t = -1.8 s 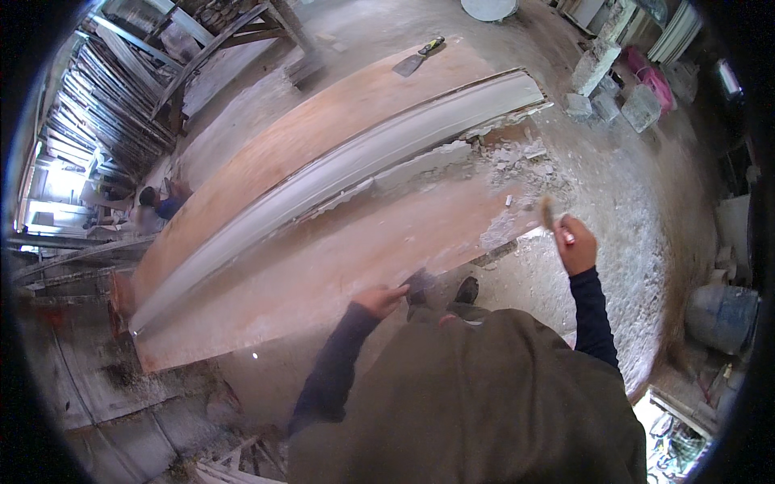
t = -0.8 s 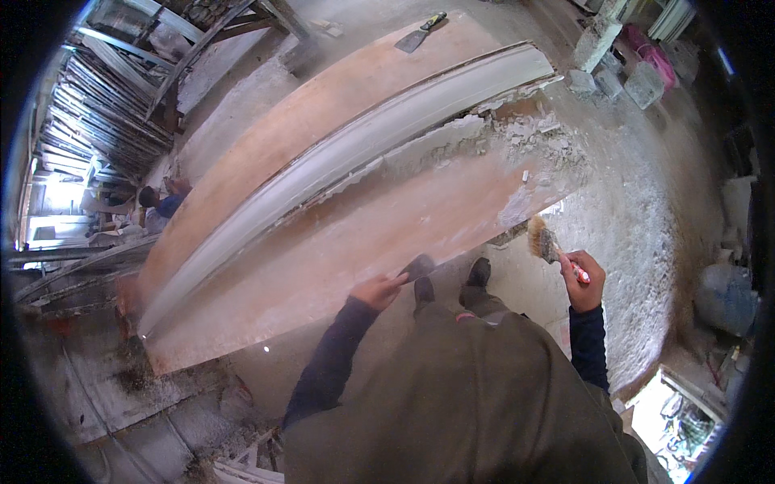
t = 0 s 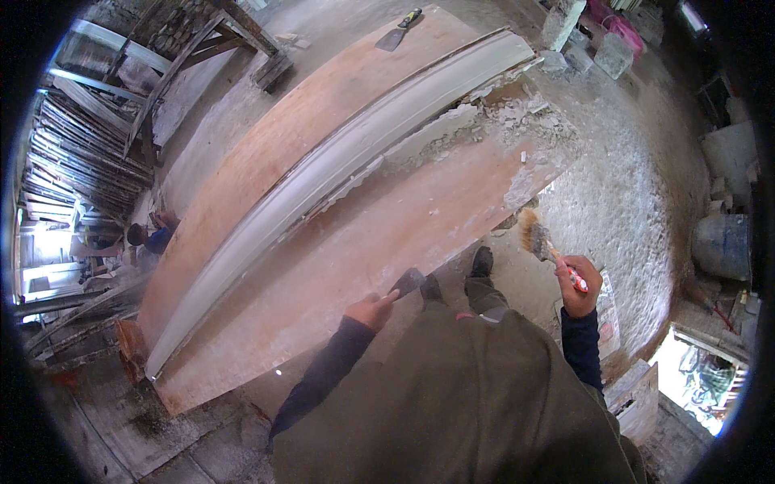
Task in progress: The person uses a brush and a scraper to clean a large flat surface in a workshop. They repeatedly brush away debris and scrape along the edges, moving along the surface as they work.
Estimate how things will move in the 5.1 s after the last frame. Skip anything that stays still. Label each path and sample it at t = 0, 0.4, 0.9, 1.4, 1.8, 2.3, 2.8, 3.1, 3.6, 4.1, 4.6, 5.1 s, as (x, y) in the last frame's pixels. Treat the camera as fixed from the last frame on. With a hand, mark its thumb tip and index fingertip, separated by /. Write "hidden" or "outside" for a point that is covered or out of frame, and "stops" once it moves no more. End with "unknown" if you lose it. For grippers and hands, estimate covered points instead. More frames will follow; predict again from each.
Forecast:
paintbrush with red and white handle: (542, 243) (549, 249) (543, 247) (532, 244) (469, 194) (420, 203) (551, 120) (544, 179) (586, 181) (593, 206) (585, 210) (580, 213)
small metal scraper: (404, 284) (500, 211) (412, 240) (471, 182) (372, 248) (423, 253) (451, 245) (482, 222) (467, 224) (489, 221) (487, 225) (495, 222)
left hand: (391, 307)/(399, 291) (489, 231)/(493, 218) (400, 260)/(405, 245) (454, 207)/(462, 190) (366, 273)/(365, 260) (415, 278)/(413, 262) (445, 271)/(442, 256) (473, 245)/(474, 231) (448, 238)/(456, 230) (475, 245)/(481, 229) (477, 247)/(483, 229) (487, 242)/(489, 222)
right hand: (563, 264)/(564, 264) (567, 269)/(570, 269) (561, 269)/(564, 267) (551, 262)/(551, 257) (479, 179)/(481, 188) (436, 195)/(438, 197) (563, 115)/(565, 119) (557, 174)/(559, 176) (603, 190)/(602, 192) (608, 222)/(607, 225) (598, 229)/(600, 231) (593, 230)/(594, 231)

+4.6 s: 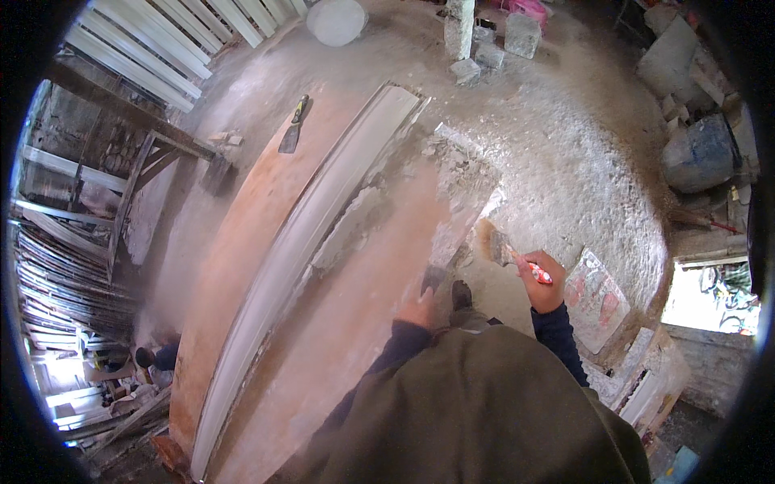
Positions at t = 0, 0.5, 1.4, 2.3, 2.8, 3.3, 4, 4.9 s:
paintbrush with red and white handle: (504, 249) (499, 255) (495, 256) (472, 208) (512, 231) (447, 263) (466, 168) (483, 212)
small metal scraper: (431, 281) (432, 280) (449, 246) (424, 290) (441, 209) (413, 250) (414, 278) (419, 278)
left hand: (429, 304)/(428, 285) (431, 301)/(427, 282) (448, 271)/(444, 257) (422, 316)/(424, 298) (447, 218)/(448, 204) (412, 275)/(407, 265) (407, 296)/(398, 298) (415, 303)/(411, 293)
right hand: (522, 262)/(526, 263) (517, 266)/(519, 266) (513, 267)/(515, 265) (486, 214)/(491, 216) (530, 245)/(532, 245) (470, 267)/(473, 265) (477, 168)/(483, 169) (495, 206)/(502, 207)

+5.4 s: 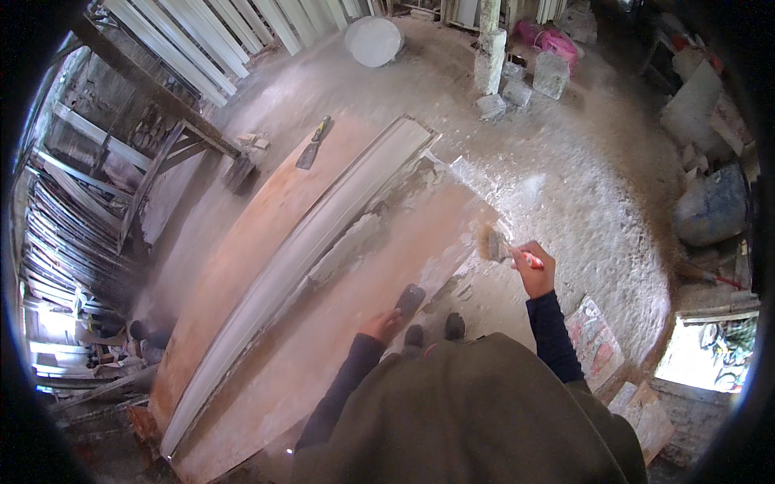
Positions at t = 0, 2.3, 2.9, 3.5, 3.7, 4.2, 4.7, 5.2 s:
paintbrush with red and white handle: (503, 248) (479, 333) (487, 322) (480, 334) (483, 330) (474, 343) (474, 333) (476, 319)
small metal scraper: (408, 301) (427, 303) (436, 284) (436, 292) (439, 288) (433, 298) (426, 291) (428, 276)
left hand: (397, 322)/(397, 313) (424, 328)/(423, 317) (428, 314)/(427, 302) (425, 315)/(427, 309) (431, 311)/(430, 304) (429, 317)/(431, 303) (418, 317)/(417, 312) (420, 300)/(419, 296)
right hand: (515, 253)/(517, 254) (427, 325)/(421, 312) (432, 310)/(427, 297) (430, 317)/(428, 301) (437, 308)/(436, 291) (432, 318)/(429, 303) (420, 318)/(416, 305) (420, 303)/(418, 288)

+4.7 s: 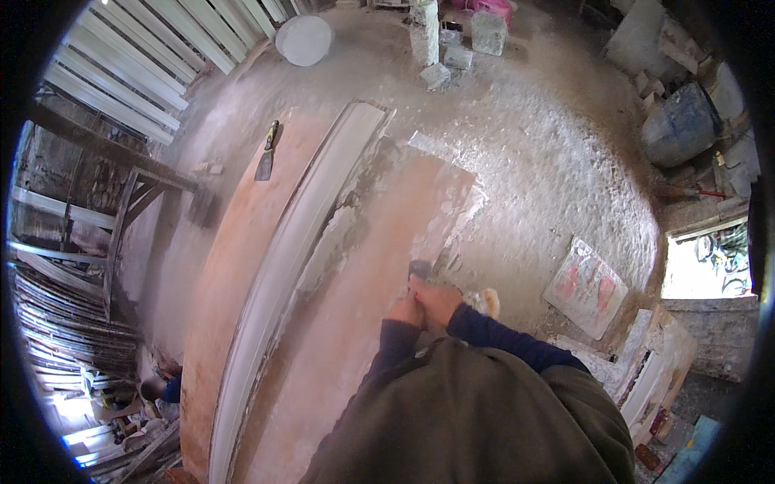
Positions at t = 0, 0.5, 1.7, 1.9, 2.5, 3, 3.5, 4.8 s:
paintbrush with red and white handle: (478, 301) (476, 286) (486, 299) (489, 273) (505, 282) (506, 257) (507, 246) hidden
small metal scraper: (418, 272) (415, 256) (430, 262) (430, 235) (441, 245) (445, 224) (442, 215) (462, 210)
left hand: (417, 301)/(415, 295) (414, 282)/(412, 279) (427, 286)/(425, 275) (431, 264)/(427, 256) (445, 268)/(439, 253) (448, 251)/(444, 248) (452, 236)/(445, 239) (468, 228)/(461, 225)
right hand: (420, 301)/(412, 289) (416, 285)/(410, 271) (428, 285)/(421, 269) (432, 262)/(426, 250) (446, 266)/(441, 254) (450, 249)/(444, 240) (449, 235)/(449, 231) (467, 223)/(461, 215)

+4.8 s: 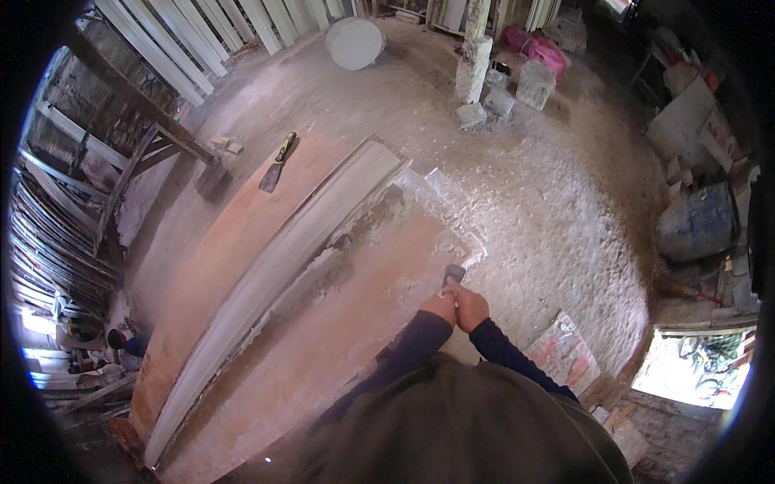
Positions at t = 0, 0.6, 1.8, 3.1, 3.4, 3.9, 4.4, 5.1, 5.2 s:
paintbrush with red and white handle: hidden (458, 282) (470, 247) (464, 347) (465, 348) (470, 346) (471, 344) (473, 342) (471, 335)
small metal scraper: (452, 277) (371, 325) (360, 354) (400, 300) (405, 303) (411, 293) (414, 303) (424, 282) (423, 287)
left hand: (452, 296)/(447, 289) (369, 343)/(362, 327) (350, 374)/(348, 361) (402, 329)/(398, 315) (404, 329)/(400, 321) (410, 313)/(410, 306) (414, 320)/(411, 316) (422, 308)/(420, 299) (423, 307)/(421, 297)
right hand: (452, 292)/(449, 283) (465, 276)/(462, 278) (472, 259)/(479, 256) (399, 326)/(401, 314) (402, 324)/(405, 319) (408, 311)/(409, 304) (412, 322)/(412, 311) (422, 307)/(422, 293) (421, 308)/(421, 293)

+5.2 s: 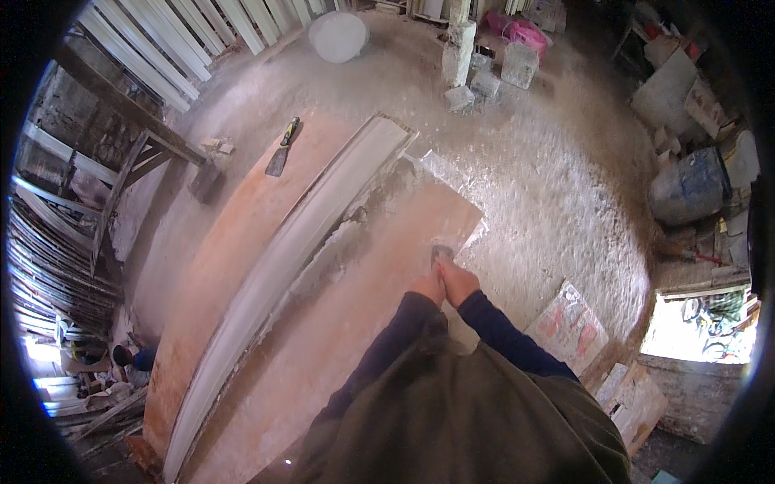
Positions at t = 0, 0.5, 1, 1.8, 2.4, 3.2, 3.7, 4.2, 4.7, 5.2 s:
paintbrush with red and white handle: (494, 296) (484, 249) (467, 216) (479, 237) (528, 205) (511, 211) (381, 286) (411, 209) (409, 198) (404, 215)
small metal scraper: (441, 255) (409, 277) (393, 312) (410, 307) (444, 260) (462, 238) (390, 330) (352, 332) (342, 319) (351, 316)
left hand: (442, 276)/(438, 266) (403, 299)/(405, 284) (383, 339)/(378, 322) (401, 328)/(400, 316) (440, 285)/(435, 272) (465, 261)/(455, 254) (396, 356)/(388, 349) (360, 358)/(352, 350) (348, 343)/(341, 336) (358, 342)/(349, 336)
right hand: (442, 274)/(440, 261) (485, 224)/(478, 219) (463, 218)/(466, 218) (491, 233)/(493, 234) (540, 204)/(541, 205) (524, 209)/(523, 208) (395, 274)/(392, 271) (431, 196)/(433, 194) (434, 179)/(436, 179) (431, 193)/(432, 192)

